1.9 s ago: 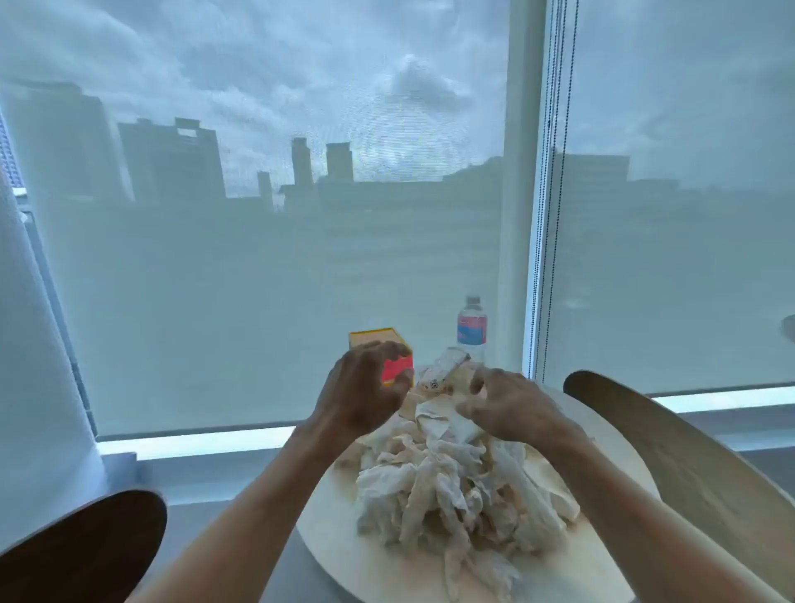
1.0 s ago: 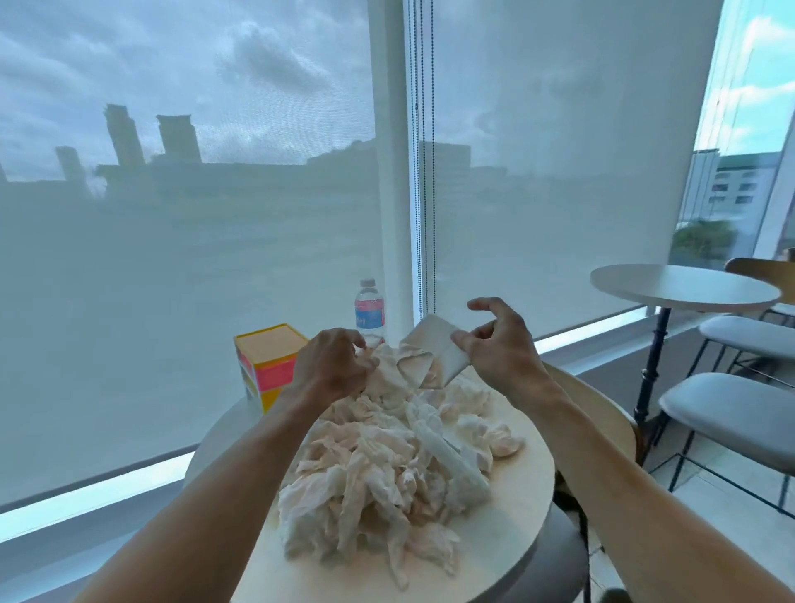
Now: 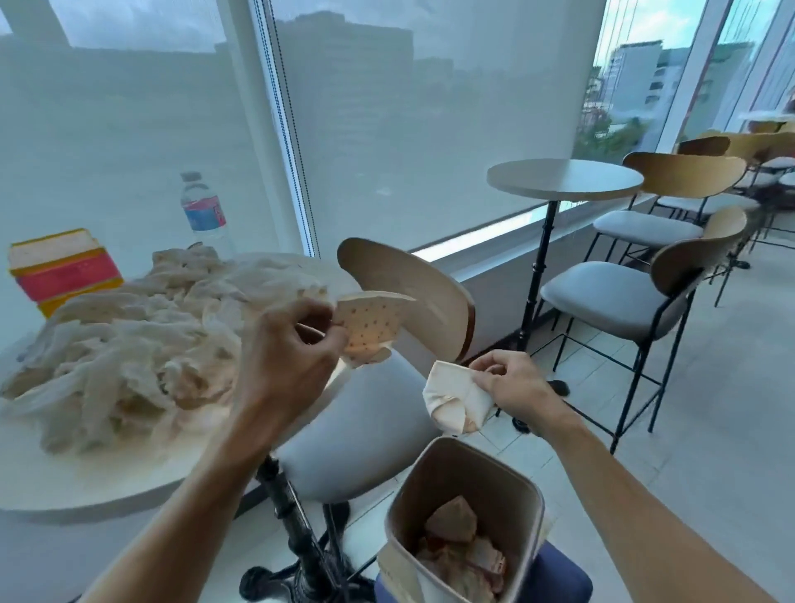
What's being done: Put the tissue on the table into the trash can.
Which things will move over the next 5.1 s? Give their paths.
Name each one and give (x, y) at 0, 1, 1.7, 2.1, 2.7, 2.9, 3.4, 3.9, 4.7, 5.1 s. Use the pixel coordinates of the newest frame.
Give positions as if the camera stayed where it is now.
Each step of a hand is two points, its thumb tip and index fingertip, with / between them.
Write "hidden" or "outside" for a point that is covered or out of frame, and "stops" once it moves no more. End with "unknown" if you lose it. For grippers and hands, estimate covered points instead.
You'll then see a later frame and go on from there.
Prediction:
flattened white paper cup: (457, 397) (491, 567) hidden hidden hidden hidden hidden hidden hidden hidden
crushed dotted paper cup: (370, 323) (488, 562) (488, 562) (488, 562) (488, 562) (488, 562) (488, 562) (488, 562) hidden hidden
crumpled white tissue: hidden hidden hidden (126, 265) (87, 270) (98, 268) (230, 278) (419, 360) hidden hidden
thin white tissue strip: hidden hidden hidden hidden (216, 313) (192, 267) (312, 288) (456, 474) hidden hidden
left hand: (335, 326)/(350, 317) (388, 424)/(371, 402) (131, 347)/(127, 328) (154, 276)/(131, 233) (113, 266)/(104, 254) (121, 265)/(108, 251) (254, 282)/(244, 258) (433, 360)/(421, 332) (430, 433)/(417, 414) (253, 371)/(247, 360)
right hand: (475, 374)/(470, 375) (390, 363)/(386, 361) (221, 305)/(217, 295) (144, 269)/(124, 256) (221, 310)/(210, 314) (202, 249)/(197, 255) (322, 269)/(321, 278) (462, 453)/(452, 451) (413, 373)/(402, 367) (291, 332)/(286, 303)

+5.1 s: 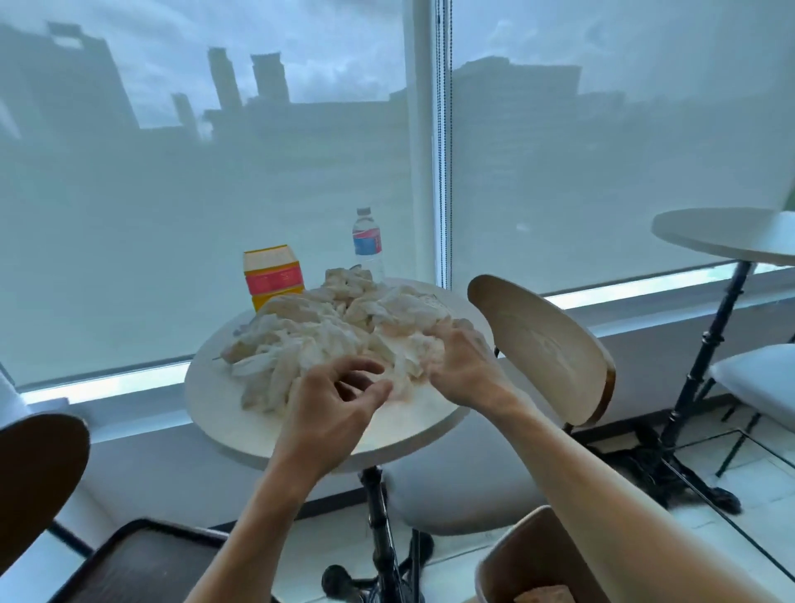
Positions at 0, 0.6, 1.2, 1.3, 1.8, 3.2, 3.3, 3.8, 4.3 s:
small white tissue wad: hidden (424, 314) (469, 358) (492, 388) (597, 517) hidden hidden hidden hidden
crumpled white tissue piece: hidden (338, 334) (379, 324) (411, 342) (553, 494) hidden hidden hidden hidden
small white tissue scrap: hidden hidden hidden hidden hidden (399, 373) (395, 375) (468, 391) (547, 499)
small white tissue wad: hidden hidden hidden hidden hidden (422, 337) (426, 338) (501, 363) (569, 549)
left hand: (390, 383)/(388, 373) (346, 336)/(340, 306) (398, 316)/(400, 312) (427, 334)/(429, 329) (550, 481)/(557, 482) (406, 374)/(404, 362) (400, 375)/(402, 370) (460, 384)/(467, 375) (542, 496)/(544, 492)
right hand: (423, 356)/(422, 329) (425, 315)/(413, 275) (462, 353)/(454, 336) (488, 382)/(479, 367) (580, 519)/(572, 497) (425, 345)/(413, 337) (427, 340)/(416, 333) (493, 355)/(487, 352) (566, 529)/(560, 506)

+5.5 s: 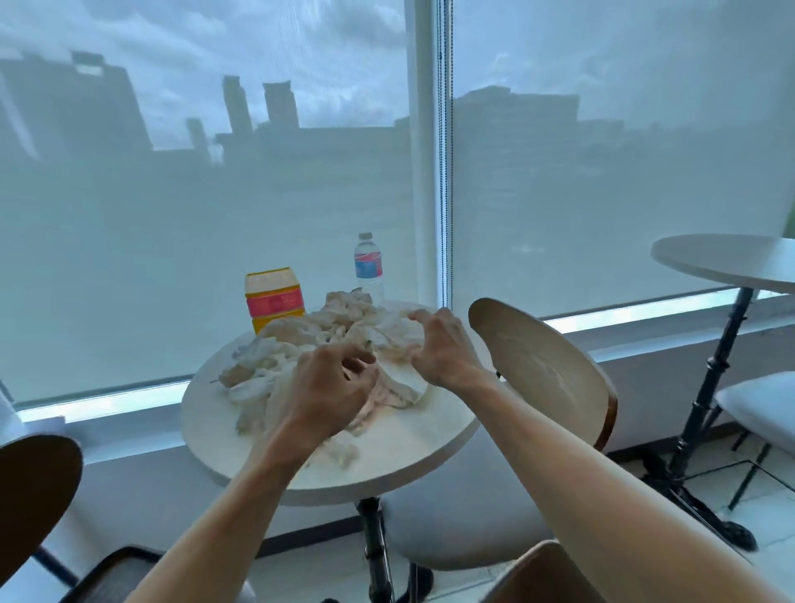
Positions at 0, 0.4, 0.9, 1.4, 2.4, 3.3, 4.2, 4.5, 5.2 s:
large crumpled white tissue: hidden (382, 310) (345, 275) (334, 276) (442, 340) outside hidden hidden hidden
small crushed paper cup: hidden hidden hidden (411, 336) (507, 368) hidden hidden hidden hidden
flattened white paper cup: (402, 380) (402, 380) (402, 380) (402, 380) (402, 380) (402, 380) (392, 366) (390, 340) (332, 297)
left hand: (376, 366)/(377, 359) (361, 318)/(357, 303) (348, 273)/(349, 266) (334, 283)/(337, 278) (444, 345)/(446, 338) outside/(555, 566) (344, 361)/(343, 349) (355, 339)/(353, 318) (329, 297)/(326, 278)
right hand: (415, 347)/(409, 316) (408, 307)/(399, 301) (361, 278)/(339, 267) (407, 342)/(418, 325) (509, 359)/(504, 362) (562, 466)/(553, 467) (399, 378)/(401, 373) (408, 342)/(405, 350) (402, 319)/(404, 317)

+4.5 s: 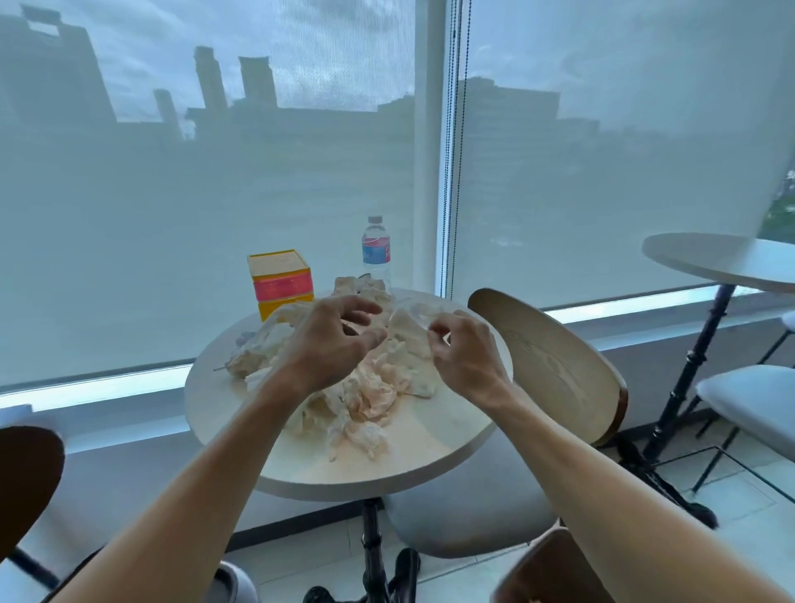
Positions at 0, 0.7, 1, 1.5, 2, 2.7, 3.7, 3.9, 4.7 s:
flattened white paper cup: (414, 328) (359, 281) (356, 283) (370, 291) (462, 340) (569, 536) hidden hidden hidden
twisted white tissue strip: hidden hidden (425, 345) (429, 290) (546, 393) hidden hidden hidden hidden
left hand: (387, 327)/(384, 304) (357, 282)/(355, 261) (352, 285)/(351, 262) (369, 292)/(366, 268) (467, 343)/(465, 313) (598, 551)/(585, 516) (362, 357)/(364, 337) (310, 338)/(312, 323) (309, 306)/(316, 279)
right hand: (435, 330)/(431, 340) (426, 307)/(427, 305) (419, 343)/(440, 338) (434, 289)/(446, 296) (554, 390)/(558, 404) (634, 547)/(629, 547) (372, 398)/(367, 365) (321, 404)/(323, 344) (317, 292)/(313, 291)

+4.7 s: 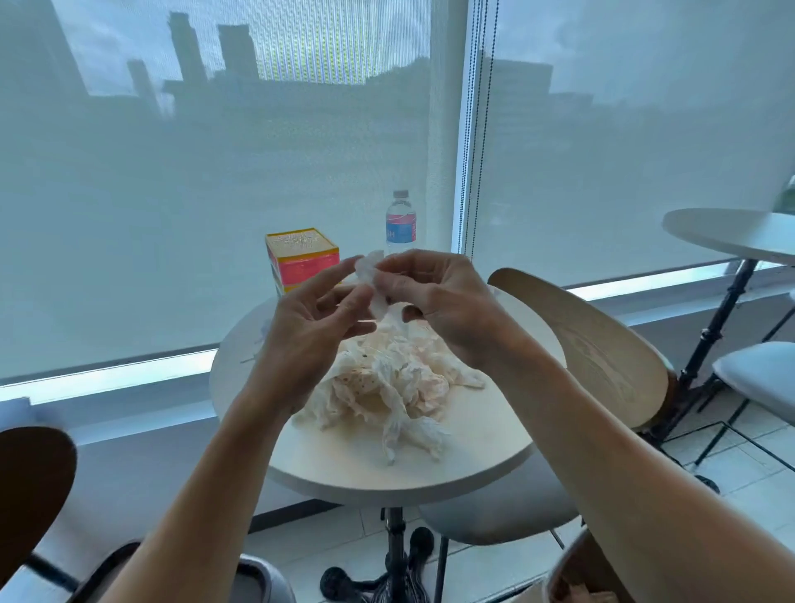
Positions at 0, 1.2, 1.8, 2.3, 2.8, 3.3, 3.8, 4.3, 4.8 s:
torn white tissue strip: (371, 280) (410, 312) (596, 377) (685, 515) hidden hidden hidden hidden hidden
long ragged white tissue: hidden (528, 321) (756, 452) outside outside hidden hidden hidden hidden
stained tissue scrap: hidden hidden hidden hidden hidden (473, 410) (488, 355) (599, 402) (634, 568)
stained tissue scrap: hidden hidden hidden hidden hidden (439, 431) (439, 418) (519, 387) (695, 490)
left hand: (369, 292)/(368, 260) (416, 297)/(407, 283) (608, 359)/(596, 339) (686, 495)/(691, 482) (672, 574)/(643, 517) (444, 396)/(445, 373) (468, 431)/(454, 387) (537, 381)/(528, 373) (713, 482)/(695, 467)
right hand: (375, 276)/(369, 274) (502, 273)/(499, 270) (718, 404)/(714, 395) (679, 590)/(655, 555) (669, 469)/(650, 455) (468, 422)/(450, 375) (492, 360)/(486, 342) (592, 404)/(589, 394) (637, 564)/(627, 530)

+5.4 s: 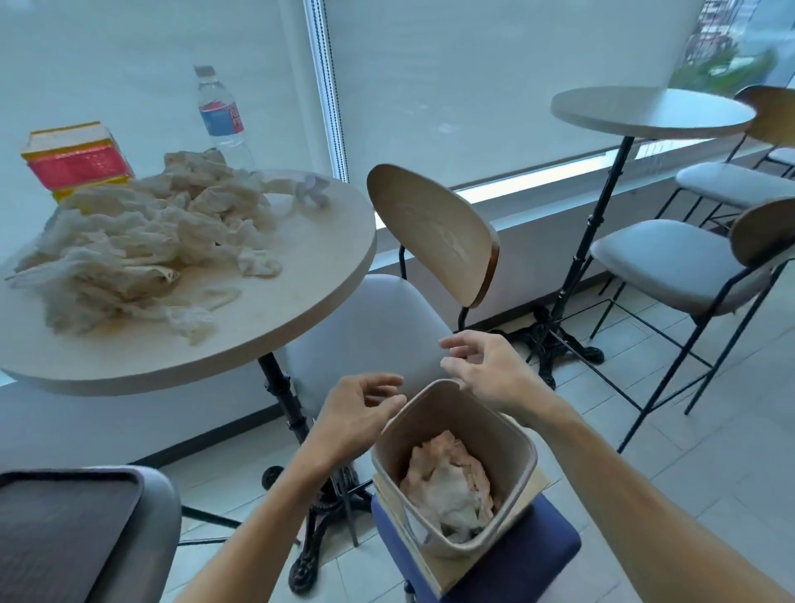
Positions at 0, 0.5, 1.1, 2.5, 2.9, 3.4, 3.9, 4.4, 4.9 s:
white tissue with thin tail: (194, 320) (186, 315) (176, 309) (420, 227) (503, 326) hidden hidden hidden hidden
small white tissue ball: (258, 264) (258, 264) (244, 263) (450, 379) hidden hidden hidden hidden hidden
loose white tissue: hidden hidden hidden hidden hidden hidden hidden (151, 229) (109, 165)
left hand: (407, 397)/(407, 380) (200, 304)/(203, 287) (169, 302)/(178, 298) (419, 253)/(432, 229) (514, 349)/(508, 321) (435, 409)/(434, 377) (278, 288)/(276, 262) (39, 251)/(33, 235) (19, 211)/(16, 189)
right hand: (440, 356)/(434, 340) (301, 268)/(290, 260) (238, 257)/(239, 250) (442, 370)/(443, 382) (476, 401)/(469, 388) (481, 368)/(461, 364) (321, 264)/(305, 261) (152, 254)/(138, 219) (135, 147)/(118, 152)

